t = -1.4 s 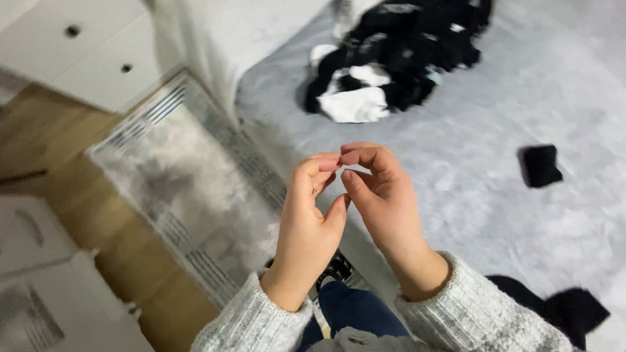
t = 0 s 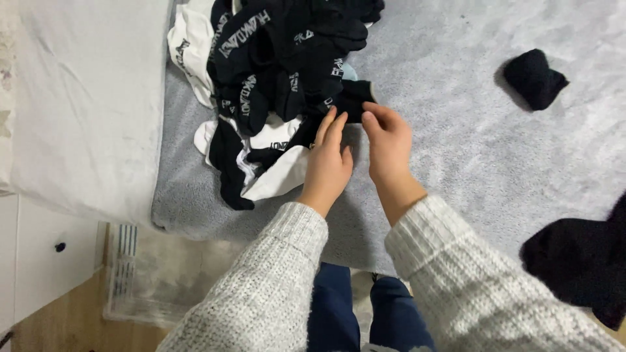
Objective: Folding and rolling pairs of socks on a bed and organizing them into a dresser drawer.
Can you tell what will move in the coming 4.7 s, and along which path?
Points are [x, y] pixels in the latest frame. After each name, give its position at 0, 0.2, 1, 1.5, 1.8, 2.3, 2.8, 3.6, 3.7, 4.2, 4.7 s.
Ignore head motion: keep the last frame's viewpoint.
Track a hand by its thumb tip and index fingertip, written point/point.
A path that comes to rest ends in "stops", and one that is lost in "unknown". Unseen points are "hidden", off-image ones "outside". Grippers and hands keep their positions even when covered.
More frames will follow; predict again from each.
black sock with beige cuff trim: [348, 101] [377, 107] [515, 188] [450, 160] [438, 161] [445, 159] [436, 156] [440, 160] [440, 161] [443, 169] [440, 163]
left hand: [345, 147]/[345, 113] [352, 149]/[348, 115] [494, 205]/[485, 205] [445, 205]/[427, 186] [426, 166]/[411, 168] [437, 163]/[420, 162] [418, 181]/[412, 182] [432, 189]/[416, 190] [444, 201]/[418, 192] [390, 203]/[390, 193] [252, 171]/[232, 169]
right hand: [367, 112]/[367, 102] [405, 116]/[411, 110] [556, 150]/[581, 125] [508, 127]/[506, 122] [456, 145]/[462, 149] [467, 141]/[474, 136] [433, 192]/[441, 197] [456, 194]/[454, 198] [457, 194]/[459, 196] [447, 200]/[466, 193] [391, 191]/[389, 186]

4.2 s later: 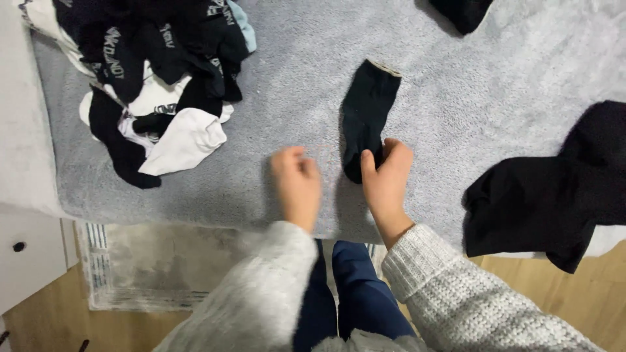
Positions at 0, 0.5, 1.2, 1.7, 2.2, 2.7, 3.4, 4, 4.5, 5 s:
black sock with beige cuff trim: [115, 142] [115, 142] [118, 128] [198, 160] [311, 178] [374, 174] [404, 162] [407, 166] [401, 171] [414, 157]
left hand: [305, 161]/[301, 150] [123, 140]/[83, 138] [107, 170]/[97, 170] [134, 173]/[146, 180] [271, 165]/[293, 164] [340, 169]/[350, 173] [402, 211]/[402, 209] [405, 229]/[405, 224] [342, 202]/[339, 208] [379, 227]/[366, 217]
right hand: [368, 151]/[389, 141] [282, 145]/[277, 139] [85, 134]/[119, 111] [191, 151]/[186, 101] [334, 139]/[307, 138] [409, 144]/[407, 147] [440, 132]/[434, 144] [441, 135]/[432, 144] [453, 123]/[445, 139] [462, 104]/[459, 110]

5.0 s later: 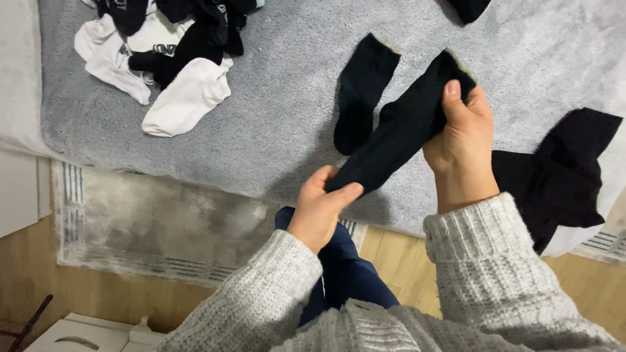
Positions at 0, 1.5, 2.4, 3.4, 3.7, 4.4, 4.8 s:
black sock with beige cuff trim: [362, 90] [350, 82] [354, 75] [367, 89] [371, 81] [363, 84] [373, 82]
black sock with beige cuff trim: [403, 127] [367, 89] [369, 81] [372, 87] [376, 77] [369, 74] [379, 70]
left hand: [361, 187]/[350, 177] [337, 133]/[351, 125] [358, 96]/[343, 98] [359, 96]/[362, 84] [366, 59]/[357, 56] [367, 72]/[358, 83] [364, 85]/[362, 90]
right hand: [454, 73]/[450, 79] [359, 138]/[350, 129] [374, 118]/[369, 115] [379, 103]/[383, 86] [385, 72]/[401, 60] [367, 98]/[369, 90] [383, 90]/[382, 91]

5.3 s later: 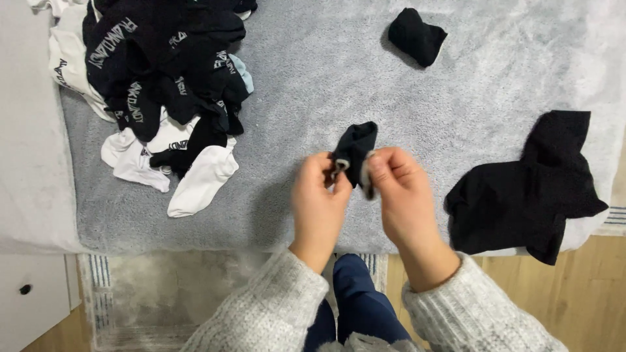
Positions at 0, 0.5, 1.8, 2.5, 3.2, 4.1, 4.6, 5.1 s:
black sock with beige cuff trim: [355, 152] [344, 156] [309, 188] [316, 206] [223, 218] outside outside outside
black sock with beige cuff trim: [355, 152] [344, 156] [309, 188] [316, 206] [223, 218] outside outside outside
left hand: [338, 173]/[331, 165] [316, 159]/[320, 151] [275, 137]/[277, 165] [305, 173]/[300, 143] [169, 205]/[196, 200] outside outside outside
right hand: [372, 156]/[366, 168] [351, 189]/[346, 176] [345, 166]/[348, 143] [306, 182]/[312, 170] [265, 163]/[265, 172] [150, 351]/[127, 326] outside outside

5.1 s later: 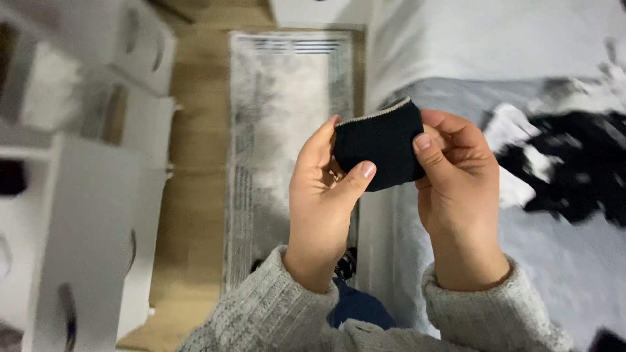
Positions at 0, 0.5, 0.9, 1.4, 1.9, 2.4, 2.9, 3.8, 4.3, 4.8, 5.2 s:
black sock with beige cuff trim: [379, 147] [157, 183] [12, 231] outside [6, 189] [21, 179] [25, 175] [21, 179] [21, 179] [21, 179] hidden
black sock with beige cuff trim: [379, 147] [157, 183] [12, 231] outside [6, 189] [21, 179] [25, 175] [21, 179] [21, 179] [21, 179] hidden
left hand: [369, 166]/[337, 120] [100, 221]/[70, 189] outside outside outside outside outside outside outside [183, 142]/[186, 99] [427, 235]/[464, 199]
right hand: [420, 136]/[424, 117] [146, 185]/[143, 148] outside outside outside [0, 205]/outside [33, 200]/[40, 192] outside outside [176, 111]/[181, 105] [445, 211]/[452, 200]

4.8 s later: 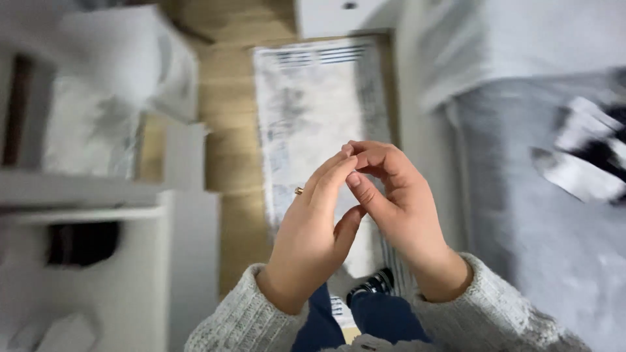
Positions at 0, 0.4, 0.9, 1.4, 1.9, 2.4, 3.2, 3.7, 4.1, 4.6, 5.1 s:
white ankle sock with black lettering: [579, 177] [579, 177] [579, 177] [579, 177] [592, 204] outside outside outside stops
white ankle sock with black lettering: hidden [625, 160] [625, 160] [625, 160] [625, 160] [625, 160] [625, 160] [625, 160] outside outside outside
left hand: [355, 208]/[357, 160] outside outside outside [602, 220]/[605, 216] outside [601, 291]/[591, 265] outside outside outside outside
right hand: [352, 177]/[350, 167] outside outside outside [609, 211]/[601, 214] outside outside outside outside outside outside

